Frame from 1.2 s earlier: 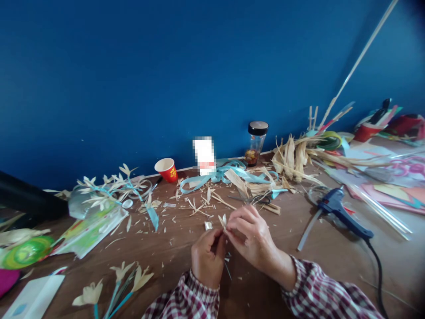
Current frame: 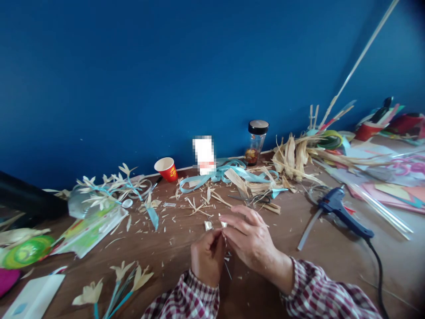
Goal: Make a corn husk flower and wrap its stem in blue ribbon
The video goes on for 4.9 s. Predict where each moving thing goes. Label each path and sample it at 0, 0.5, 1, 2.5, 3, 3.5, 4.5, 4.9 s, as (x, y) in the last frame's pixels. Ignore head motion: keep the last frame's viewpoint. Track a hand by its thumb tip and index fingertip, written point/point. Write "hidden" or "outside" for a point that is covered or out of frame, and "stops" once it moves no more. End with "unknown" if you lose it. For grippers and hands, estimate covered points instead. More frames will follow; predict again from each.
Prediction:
black-handled scissors: (250, 205) (250, 205) (250, 205) (250, 205) (250, 205) (250, 205) (260, 202) (257, 202)
left hand: (225, 235)/(228, 234) (219, 228)/(223, 229) (222, 229)/(225, 229) (230, 236)/(226, 233) (230, 233)/(228, 231) (228, 232)/(225, 231) stops
right hand: (228, 233)/(223, 234) (237, 217)/(232, 210) (226, 227)/(223, 216) (248, 303)/(239, 300) unknown

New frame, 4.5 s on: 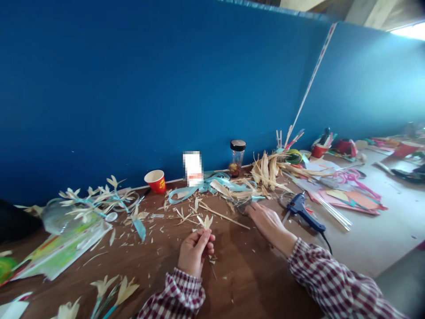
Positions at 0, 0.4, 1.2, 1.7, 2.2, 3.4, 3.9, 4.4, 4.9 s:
corn husk flower: (205, 223) (206, 223) (208, 225) (194, 221) (192, 220) (202, 222) stops
corn husk petal: hidden hidden hidden (197, 201) (204, 200) (205, 219) (205, 219) (206, 220) (205, 223)
left hand: (212, 231)/(211, 232) (212, 231)/(211, 233) (211, 232)/(212, 237) (199, 226)/(200, 228) (198, 224)/(200, 227) (206, 229)/(207, 230) (204, 228)/(204, 232) (205, 228)/(206, 234) (205, 229)/(205, 231)
right hand: (252, 213)/(248, 215) (244, 216)/(241, 219) (224, 232)/(225, 235) (195, 200)/(196, 195) (204, 193)/(205, 195) (209, 225)/(208, 216) (211, 223)/(210, 214) (209, 225)/(206, 219) (207, 228)/(204, 225)

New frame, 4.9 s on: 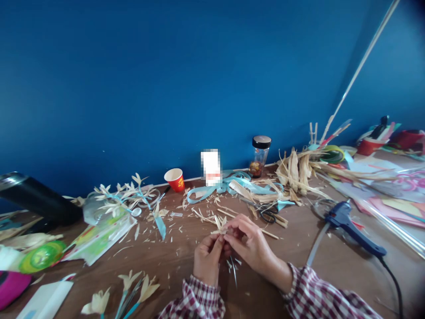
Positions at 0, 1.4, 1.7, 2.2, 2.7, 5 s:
corn husk petal: (224, 229) (230, 233) (230, 232) (232, 231) (230, 230) (234, 225)
right hand: (228, 236)/(223, 232) (233, 237)/(234, 229) (233, 234)/(232, 228) (237, 225)/(233, 225) (236, 224)/(231, 225) unknown

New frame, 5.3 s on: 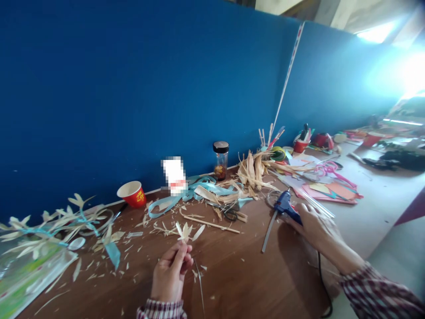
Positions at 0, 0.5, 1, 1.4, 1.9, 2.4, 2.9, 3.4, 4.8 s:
corn husk flower: (184, 233) (182, 232) (183, 233) (179, 233) (173, 231) (178, 231) stops
blue hot glue gun: (288, 206) (291, 200) (273, 207) (248, 215) (215, 242) stops
left hand: (190, 245)/(186, 241) (190, 246)/(186, 240) (190, 245)/(186, 240) (187, 243)/(187, 241) (180, 240)/(181, 240) (181, 242)/(183, 242) stops
right hand: (290, 214)/(294, 209) (303, 209)/(300, 202) unknown

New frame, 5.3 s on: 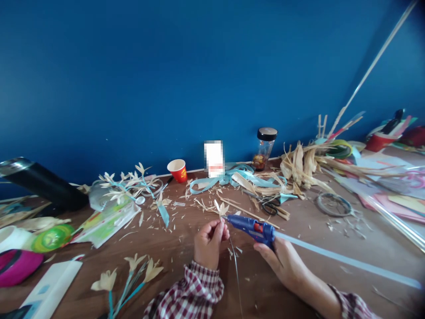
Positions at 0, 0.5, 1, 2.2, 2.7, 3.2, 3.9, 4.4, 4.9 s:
corn husk flower: (221, 210) (220, 210) (220, 210) (219, 210) (221, 209) (222, 211) (217, 210) (199, 205) (212, 209)
blue hot glue gun: (257, 230) (257, 230) (255, 231) (262, 228) (318, 209) (359, 216) (356, 223) stops
left hand: (225, 221)/(226, 224) (224, 221)/(225, 223) (224, 221)/(226, 224) (224, 220)/(223, 221) (226, 223)/(223, 220) (228, 223)/(223, 220) (222, 221)/(220, 220) (207, 214)/(205, 213) (218, 219)/(216, 217)
right hand: (256, 241)/(255, 239) (257, 242)/(256, 242) (256, 243)/(255, 242) (263, 243)/(263, 250) (329, 226)/(326, 207) (380, 231)/(372, 219) (288, 212)/(281, 203) unknown

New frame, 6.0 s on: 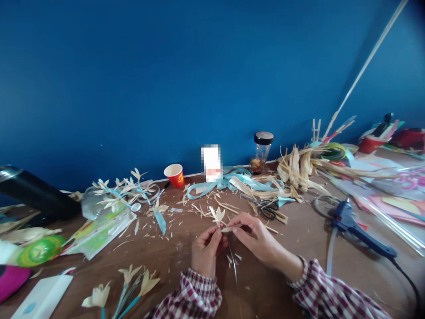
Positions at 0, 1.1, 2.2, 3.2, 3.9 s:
corn husk flower: (218, 216) (222, 220) (228, 223) (229, 222) (223, 222)
corn husk petal: (228, 229) (230, 229) (234, 223) (234, 224) (226, 220)
left hand: (222, 229)/(221, 226) (227, 232)/(225, 228) (229, 236)/(229, 232) (230, 236)/(230, 237) (225, 233)/(226, 237)
right hand: (234, 227)/(230, 229) (235, 227)/(233, 225) (236, 227)/(238, 221) (236, 229)/(238, 219) (238, 227)/(241, 220)

